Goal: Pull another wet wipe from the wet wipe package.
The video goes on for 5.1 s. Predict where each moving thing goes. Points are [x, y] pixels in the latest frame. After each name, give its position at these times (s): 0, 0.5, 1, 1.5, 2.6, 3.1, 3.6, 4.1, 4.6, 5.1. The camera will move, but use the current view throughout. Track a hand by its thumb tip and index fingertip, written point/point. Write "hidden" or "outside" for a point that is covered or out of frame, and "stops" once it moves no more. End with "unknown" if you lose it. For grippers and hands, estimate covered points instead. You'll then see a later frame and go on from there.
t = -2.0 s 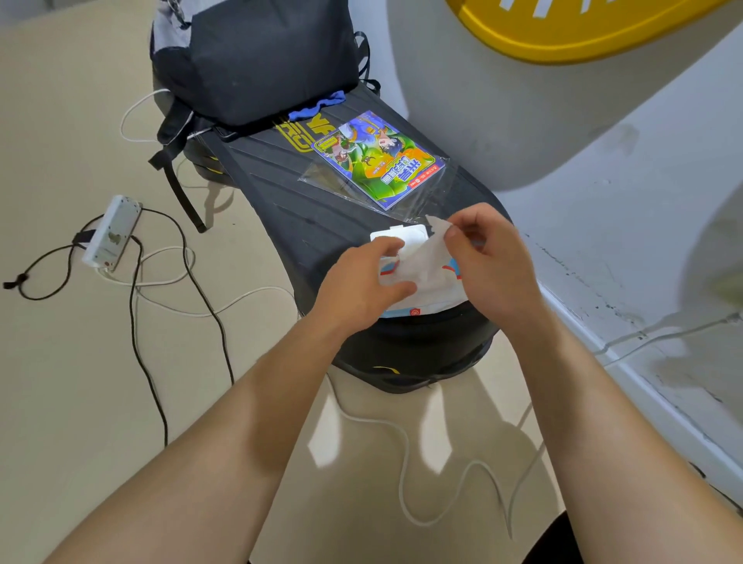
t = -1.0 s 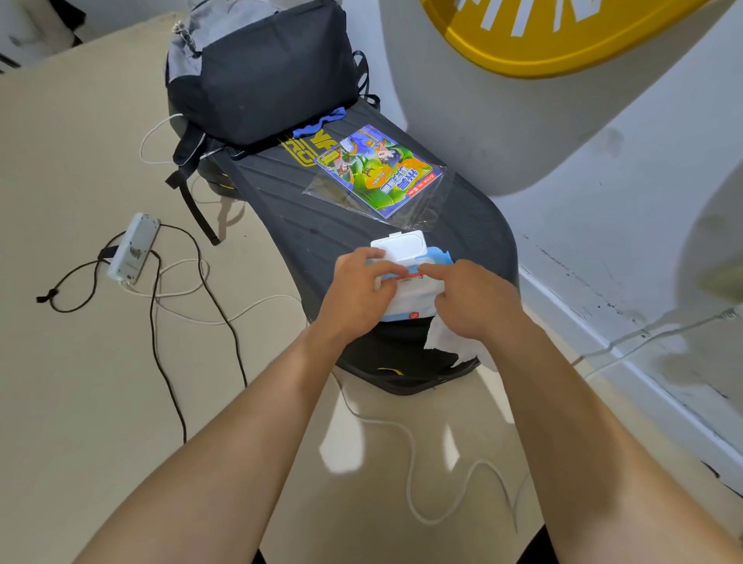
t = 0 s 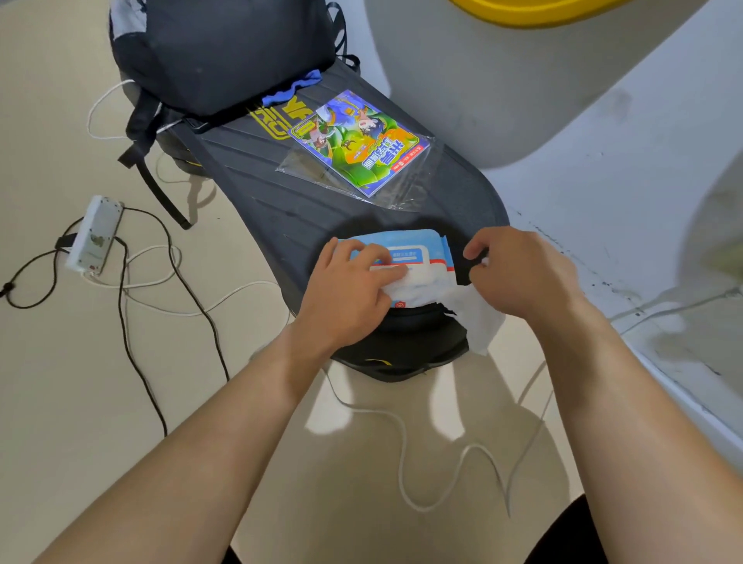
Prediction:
blue and white wet wipe package: [405, 269] [415, 128] [415, 128] [415, 128] [415, 128] [415, 128] [415, 128] [407, 258] [403, 262] [403, 272]
white wet wipe: [474, 313] [498, 299] hidden hidden hidden hidden [736, 379] [448, 321] [446, 317] [457, 267]
white wet wipe: hidden hidden hidden hidden hidden hidden [586, 98] [415, 280] [396, 284] [431, 262]
left hand: [380, 288]/[398, 270] [476, 305]/[476, 292] unknown
right hand: [488, 262]/[466, 248] [520, 276]/[515, 227] unknown

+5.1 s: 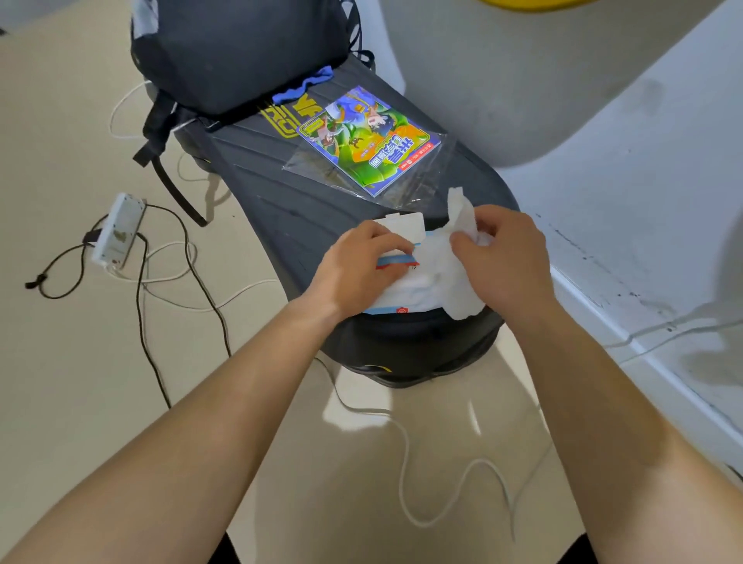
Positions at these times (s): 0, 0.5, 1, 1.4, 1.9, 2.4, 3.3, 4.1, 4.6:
blue and white wet wipe package: [404, 277] [389, 280] [369, 281] [319, 293] [315, 302] [309, 302] [332, 287] [367, 288] [348, 294]
white wet wipe: [460, 273] [457, 283] [438, 310] [431, 332] [433, 325] [418, 329] [419, 329] [458, 315] [453, 324]
white wet wipe: [432, 267] [430, 257] [395, 257] [378, 267] [378, 263] [372, 266] [368, 262] [392, 266] hidden
left hand: [404, 261]/[411, 249] [408, 264]/[414, 261] [359, 250]/[375, 255] [351, 256]/[360, 262] [359, 241]/[367, 248] [348, 237]/[357, 239] [342, 229]/[351, 233] [350, 230]/[357, 233] [348, 232]/[356, 234]
right hand: [460, 230]/[455, 220] [458, 228]/[455, 221] [416, 248]/[411, 243] [392, 263]/[390, 258] [390, 255]/[401, 256] [398, 268]/[374, 256] [402, 266]/[374, 254] [453, 266]/[415, 254] [389, 301]/[371, 259]

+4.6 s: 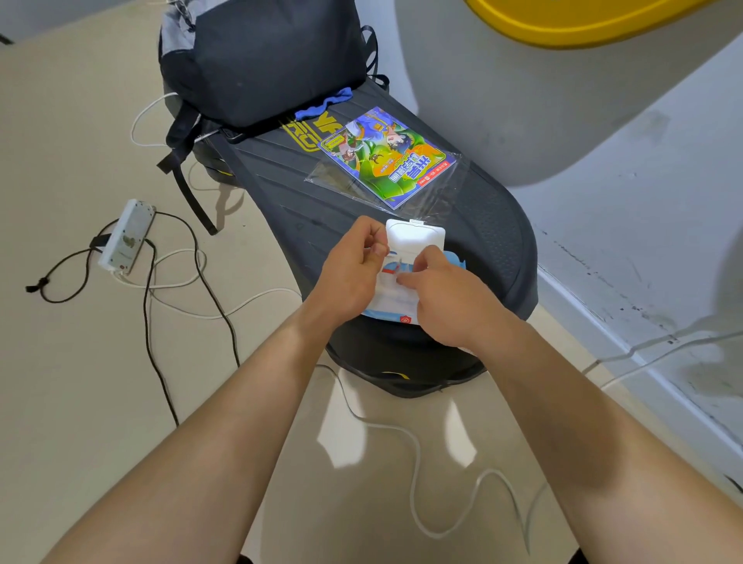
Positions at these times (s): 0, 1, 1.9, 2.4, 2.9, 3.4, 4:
blue and white wet wipe package: [398, 293] [402, 292] [411, 288] [414, 285] [432, 241] stops
white wet wipe: [476, 330] [467, 347] [474, 345] [482, 361] [484, 281] hidden hidden
left hand: [377, 240]/[385, 242] [393, 255]/[391, 256] [393, 241]/[395, 215] [389, 281]/[402, 285] [448, 319]/[449, 248] unknown
right hand: [414, 307]/[395, 267] [429, 291]/[395, 263] [454, 297]/[416, 279] [443, 303]/[417, 277] [522, 312]/[483, 245] unknown

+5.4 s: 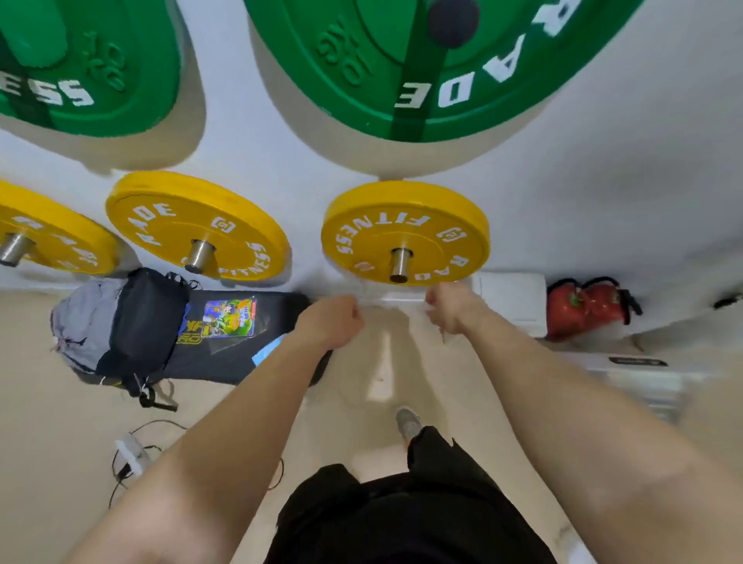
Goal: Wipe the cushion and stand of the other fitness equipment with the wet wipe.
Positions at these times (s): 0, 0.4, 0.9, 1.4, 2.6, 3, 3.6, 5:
white wet wipe: [401, 299] [544, 516] outside hidden hidden hidden outside outside
left hand: [354, 309]/[353, 319] [468, 455]/[456, 456] outside outside unknown
right hand: [433, 310]/[433, 314] [545, 511]/[554, 537] outside unknown

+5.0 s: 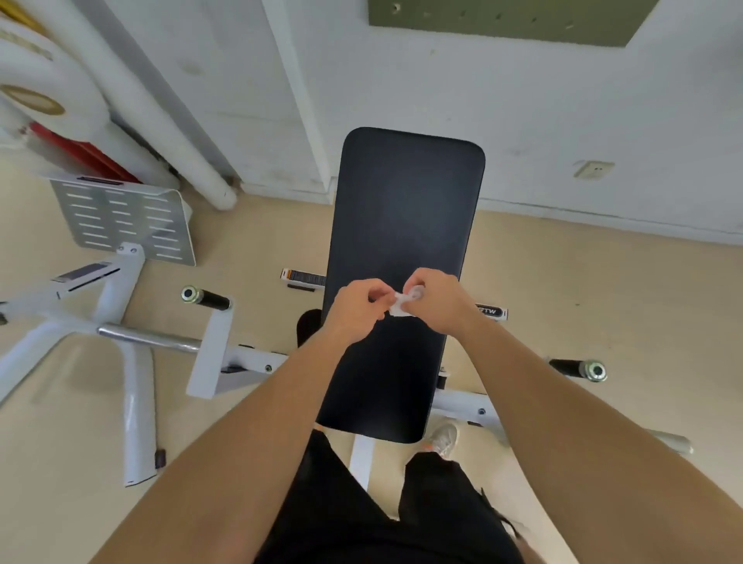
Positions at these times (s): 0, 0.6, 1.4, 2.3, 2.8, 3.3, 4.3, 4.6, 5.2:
white wet wipe: [402, 302] [404, 283] [385, 255] [379, 189] [371, 155] [363, 155] [403, 209] [426, 160] [447, 163]
left hand: [393, 296]/[396, 298] [384, 277]/[387, 274] [368, 247]/[371, 244] [360, 201]/[362, 188] [359, 176]/[358, 146] [360, 180]/[352, 149] [393, 234]/[391, 197] [418, 179]/[411, 141] [436, 182]/[433, 143]
right hand: [404, 300]/[405, 293] [429, 272]/[422, 274] [402, 228]/[393, 227] [405, 182]/[405, 163] [374, 179]/[382, 146] [367, 175]/[371, 138] [411, 245]/[415, 207] [424, 191]/[442, 155] [446, 198]/[464, 160]

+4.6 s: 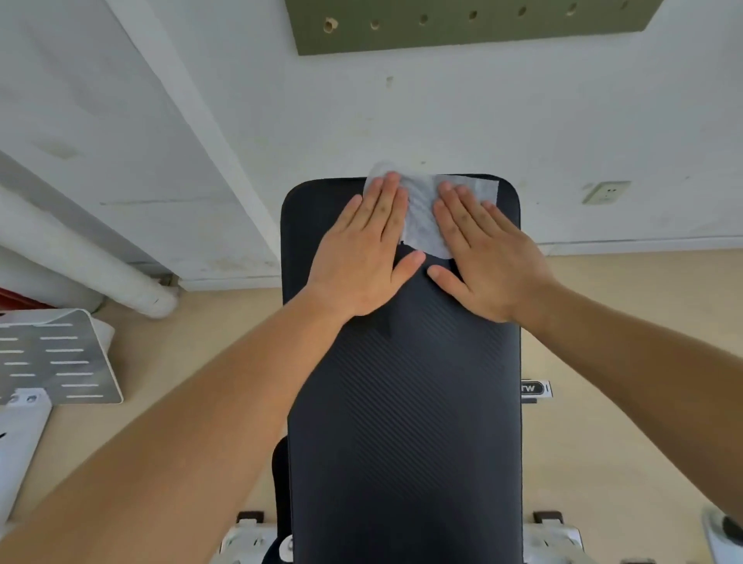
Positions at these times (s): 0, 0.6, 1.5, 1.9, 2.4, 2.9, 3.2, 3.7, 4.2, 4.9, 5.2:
white wet wipe: [424, 213] [460, 213] [475, 219] [476, 266] [467, 355] [449, 313] [407, 418] [348, 427] [342, 378] [409, 449] [423, 439]
left hand: [417, 246]/[391, 188] [449, 246]/[428, 186] [466, 233]/[446, 179] [461, 282]/[450, 224] [457, 376]/[441, 320] [436, 326]/[414, 271] [392, 443]/[367, 386] [343, 444]/[309, 395] [334, 400]/[307, 347] [396, 472]/[369, 414] [407, 469]/[383, 411]
right hand: [431, 264]/[446, 201] [470, 269]/[485, 203] [480, 255]/[499, 209] [483, 301]/[500, 252] [486, 390]/[490, 340] [466, 360]/[476, 301] [440, 467]/[431, 401] [378, 495]/[369, 423] [362, 438]/[365, 366] [427, 509]/[436, 437] [446, 484]/[457, 414]

